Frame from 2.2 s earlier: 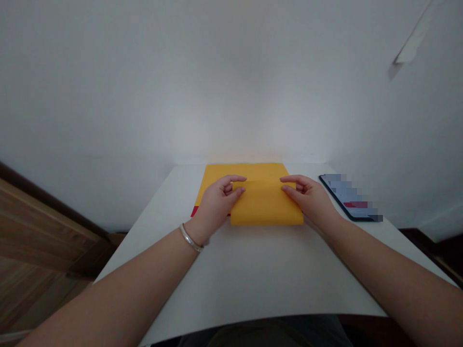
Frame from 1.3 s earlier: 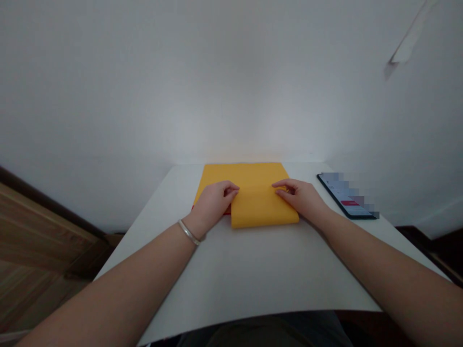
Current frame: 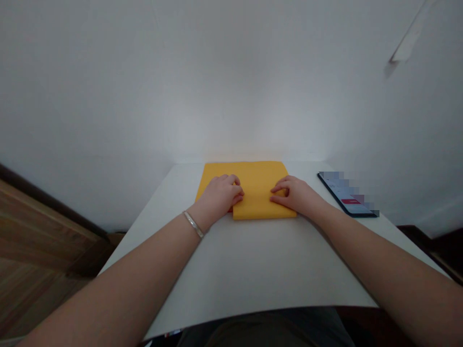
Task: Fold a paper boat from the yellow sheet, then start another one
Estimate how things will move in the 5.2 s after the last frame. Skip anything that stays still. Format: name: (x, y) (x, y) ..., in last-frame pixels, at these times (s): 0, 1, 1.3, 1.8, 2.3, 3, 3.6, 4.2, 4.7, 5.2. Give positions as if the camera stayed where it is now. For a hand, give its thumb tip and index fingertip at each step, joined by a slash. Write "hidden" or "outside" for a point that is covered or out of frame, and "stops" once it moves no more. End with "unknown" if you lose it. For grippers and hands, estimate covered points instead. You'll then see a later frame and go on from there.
left hand: (242, 196)/(241, 195) (241, 222)/(244, 197) (240, 222)/(244, 197) (241, 221)/(245, 197) (248, 213)/(251, 194) (252, 218)/(249, 194) (250, 225)/(249, 197) (248, 226)/(250, 197) unknown
right hand: (272, 196)/(272, 193) (263, 216)/(273, 199) (262, 217)/(273, 199) (263, 217)/(273, 198) (262, 214)/(272, 194) (259, 216)/(253, 213) (263, 223)/(250, 223) (269, 226)/(256, 230) (290, 221)/(288, 229) unknown

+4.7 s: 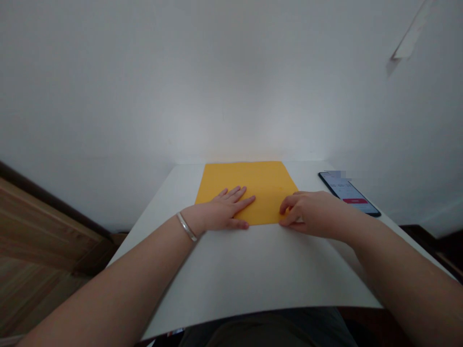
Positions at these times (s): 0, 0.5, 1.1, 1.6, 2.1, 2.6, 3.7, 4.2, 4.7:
yellow folded paper sheet: (265, 206) (265, 205) (258, 201) (259, 202) (264, 202) (263, 202) (262, 197) (269, 192) (262, 197)

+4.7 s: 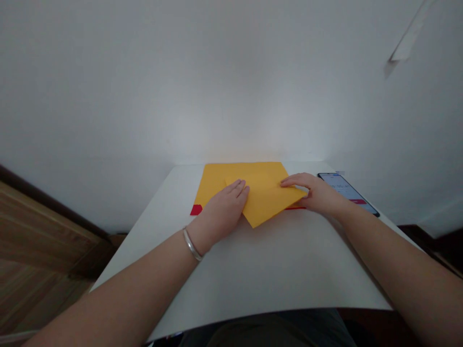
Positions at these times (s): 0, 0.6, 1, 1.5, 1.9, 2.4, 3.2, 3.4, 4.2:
left hand: (239, 202)/(249, 189) (250, 212)/(255, 196) (254, 218)/(256, 205) (252, 218)/(257, 211) (254, 223)/(255, 222) (253, 227)/(256, 230) (256, 219)/(256, 214) (258, 221)/(260, 214) (257, 220)/(263, 212)
right hand: (289, 199)/(280, 188) (276, 215)/(255, 211) (285, 216)/(271, 222) (286, 230)/(259, 215) (280, 222)/(271, 224) (279, 211)/(284, 213) (272, 205)/(281, 207) (272, 205)/(276, 203) (271, 202)/(266, 200)

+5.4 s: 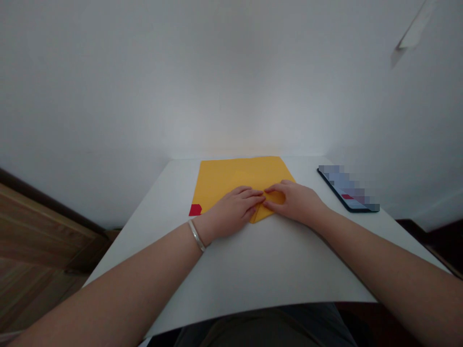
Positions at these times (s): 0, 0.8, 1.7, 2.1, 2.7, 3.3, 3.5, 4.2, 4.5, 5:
left hand: (258, 207)/(266, 201) (260, 221)/(266, 201) (264, 215)/(268, 198) (262, 216)/(267, 198) (264, 217)/(267, 197) (263, 220)/(267, 197) (264, 218)/(267, 197) (259, 224)/(268, 205) (258, 226)/(267, 207) (256, 222)/(267, 207)
right hand: (265, 200)/(268, 192) (265, 203)/(268, 193) (264, 203)/(269, 193) (265, 204)/(270, 192) (263, 213)/(272, 194) (271, 213)/(278, 189) (263, 215)/(270, 184) (283, 211)/(286, 185) (290, 208)/(290, 182) (298, 205)/(290, 184)

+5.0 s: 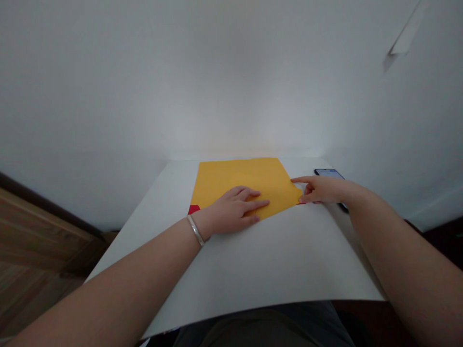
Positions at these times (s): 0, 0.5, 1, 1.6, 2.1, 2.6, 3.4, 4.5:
yellow folded paper sheet: (264, 195) (269, 192) (270, 194) (271, 192) (270, 189) (269, 185) (262, 161) (278, 199)
left hand: (260, 218)/(269, 203) (264, 217)/(269, 192) (255, 216)/(266, 193) (259, 221)/(269, 197) (268, 218)/(268, 200) (270, 217)/(269, 194) (252, 165)/(252, 157) (241, 181)/(237, 163)
right hand: (300, 201)/(292, 181) (269, 211)/(275, 198) (263, 214)/(275, 200) (301, 199)/(311, 197) (297, 183)/(301, 187) (287, 183)/(292, 185) (283, 180)/(279, 165) (292, 177)/(286, 177)

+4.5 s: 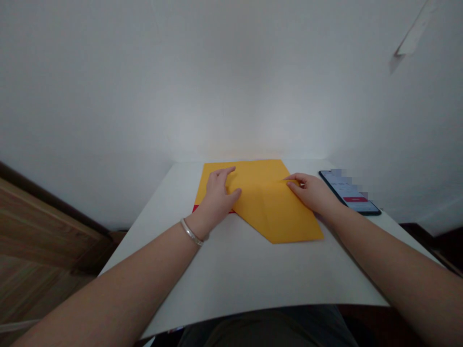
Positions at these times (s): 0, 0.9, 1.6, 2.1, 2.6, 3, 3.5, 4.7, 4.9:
yellow folded paper sheet: (273, 205) (268, 197) (264, 199) (262, 201) (265, 202) stops
left hand: (238, 188)/(234, 170) (253, 211)/(259, 194) (254, 212)/(255, 193) (254, 213)/(257, 194) (259, 226)/(263, 201) (256, 226)/(258, 195) (261, 224)/(258, 193) (261, 222)/(263, 200) (262, 222)/(263, 198)
right hand: (288, 183)/(283, 183) (291, 184)/(284, 168) (288, 202)/(272, 201) (280, 217)/(274, 220) (277, 209)/(275, 208) (275, 206)/(286, 206) (273, 202)/(275, 198) (274, 199)/(269, 197) (269, 202)/(269, 202)

